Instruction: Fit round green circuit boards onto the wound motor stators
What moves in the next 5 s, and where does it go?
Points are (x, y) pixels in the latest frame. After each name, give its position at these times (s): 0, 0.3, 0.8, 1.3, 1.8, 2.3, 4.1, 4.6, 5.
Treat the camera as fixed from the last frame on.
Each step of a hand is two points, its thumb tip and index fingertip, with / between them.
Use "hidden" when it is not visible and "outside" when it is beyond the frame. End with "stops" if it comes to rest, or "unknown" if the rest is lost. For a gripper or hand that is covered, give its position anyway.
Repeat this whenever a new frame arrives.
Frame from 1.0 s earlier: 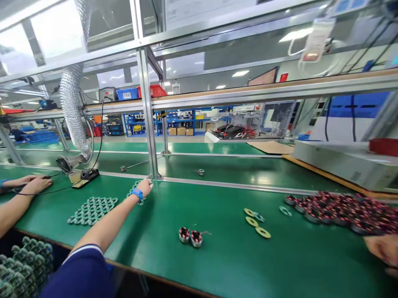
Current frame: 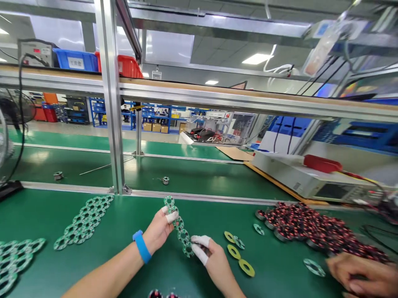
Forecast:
strip of green ring circuit boards: (178, 226) (189, 222) (202, 241) (207, 238) (208, 237) (207, 237) hidden hidden hidden
strip of green ring circuit boards: hidden hidden hidden hidden hidden hidden (98, 222) (179, 225) (189, 233)
left hand: (181, 213)/(177, 212) (178, 210)/(168, 192) (192, 235)/(189, 241) (205, 232)/(204, 238) (197, 236)/(198, 238) (196, 237)/(199, 238) (125, 193)/(123, 190) (168, 200)/(171, 194) (183, 228)/(182, 229)
right hand: (192, 244)/(189, 242) (208, 242)/(203, 239) (220, 242)/(213, 240) (216, 237)/(212, 231) (216, 235)/(212, 228) (217, 236)/(212, 233) (202, 232)/(196, 228) (188, 240)/(184, 238) (199, 240)/(193, 237)

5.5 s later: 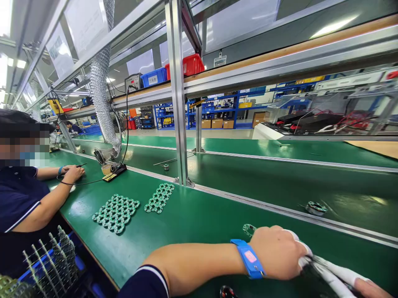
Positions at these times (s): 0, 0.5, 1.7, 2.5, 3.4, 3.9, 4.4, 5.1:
strip of green ring circuit boards: hidden hidden (164, 201) (224, 230) (293, 262) (307, 264) (305, 264) hidden
left hand: (302, 261)/(299, 255) (300, 263)/(296, 257) (208, 194)/(204, 199) (221, 196)/(224, 195) (272, 248)/(263, 248) (296, 252)/(294, 257) (285, 254)/(286, 258) (198, 196)/(195, 198)

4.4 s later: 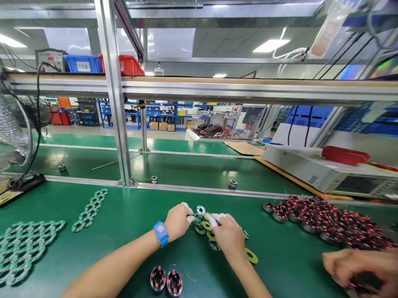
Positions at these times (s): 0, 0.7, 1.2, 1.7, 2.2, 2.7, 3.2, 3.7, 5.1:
strip of green ring circuit boards: (94, 210) (94, 210) (94, 210) (98, 216) (171, 199) (190, 213) (209, 220) (215, 214) hidden
strip of green ring circuit boards: (88, 210) (88, 210) (88, 210) (88, 210) (88, 210) (88, 210) (88, 210) (88, 210) (79, 228)
left hand: (192, 217)/(193, 219) (139, 192)/(136, 195) (112, 190)/(108, 186) (113, 197)/(116, 190) (158, 183)/(158, 179) (179, 208)/(180, 212) (195, 211)/(196, 216) (205, 209)/(206, 210) (103, 195)/(99, 195)
right hand: (211, 215)/(208, 218) (205, 220)/(205, 215) (197, 223)/(195, 218) (213, 216)/(206, 212) (187, 215)/(182, 221) (197, 219)/(192, 216) (208, 218)/(205, 218) (213, 210)/(209, 211) (196, 220)/(196, 214)

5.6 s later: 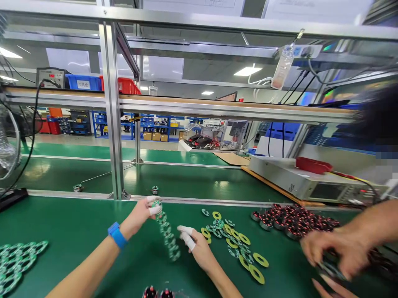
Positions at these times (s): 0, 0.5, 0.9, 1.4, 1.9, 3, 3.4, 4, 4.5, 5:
strip of green ring circuit boards: (166, 229) (186, 226) (191, 226) (188, 231) (189, 227) hidden hidden hidden hidden hidden
large panel of green ring circuit boards: (17, 261) (17, 261) (17, 261) (17, 261) (17, 261) (17, 261) outside (92, 236) (121, 199) (136, 188)
left hand: (161, 208)/(160, 201) (175, 221)/(179, 216) (176, 229)/(176, 234) (177, 234)/(178, 237) (180, 233)/(181, 237) (112, 216)/(111, 214) outside (113, 210)/(111, 203) (128, 207)/(128, 208) (134, 210)/(133, 210)
right hand: (182, 233)/(177, 234) (189, 236)/(184, 234) (199, 229)/(193, 227) (195, 232)/(191, 232) (195, 228)/(194, 227) (183, 241)/(183, 228) (188, 237)/(185, 234) (148, 237)/(143, 239) (164, 207)/(162, 210) (182, 195)/(178, 195)

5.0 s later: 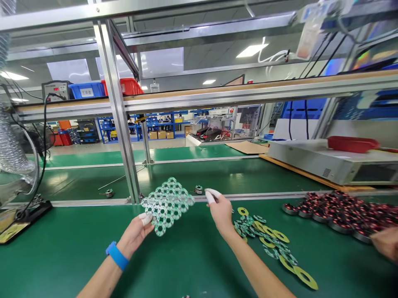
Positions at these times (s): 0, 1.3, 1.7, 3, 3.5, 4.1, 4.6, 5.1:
large panel of green ring circuit boards: (168, 204) (167, 205) hidden (187, 214) (160, 211) (177, 210) hidden hidden
strip of green ring circuit boards: hidden hidden hidden hidden hidden hidden (165, 203) (128, 243)
strip of green ring circuit boards: hidden hidden hidden hidden hidden hidden (184, 208) (184, 224)
strip of green ring circuit boards: hidden (186, 199) hidden hidden hidden (155, 232) stops
left hand: (155, 215)/(153, 215) (173, 229)/(171, 235) unknown
right hand: (204, 194)/(198, 195) (179, 219)/(181, 231) unknown

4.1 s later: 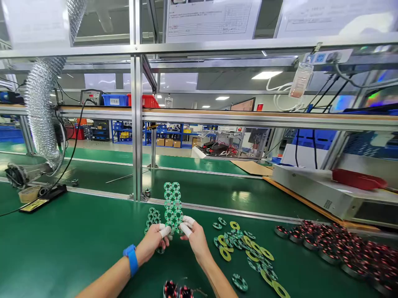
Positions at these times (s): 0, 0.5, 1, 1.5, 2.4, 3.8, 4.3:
strip of green ring circuit boards: hidden (164, 202) (126, 232) stops
strip of green ring circuit boards: hidden (180, 208) (177, 223) (196, 233) (202, 232) (211, 244) hidden
strip of green ring circuit boards: (157, 219) (157, 219) (157, 219) (157, 219) (157, 219) (157, 219) (159, 235)
left hand: (173, 226)/(171, 237) (165, 218)/(166, 229) (144, 228)/(142, 231) (191, 225)/(191, 231) (194, 228)/(195, 229) (205, 235)/(207, 235) (159, 213)/(155, 209)
right hand: (178, 223)/(178, 219) (179, 223)/(178, 221) (188, 236)/(183, 231) (207, 239)/(201, 238) (211, 232)/(210, 229) (219, 234)/(221, 234) (201, 238)/(199, 231)

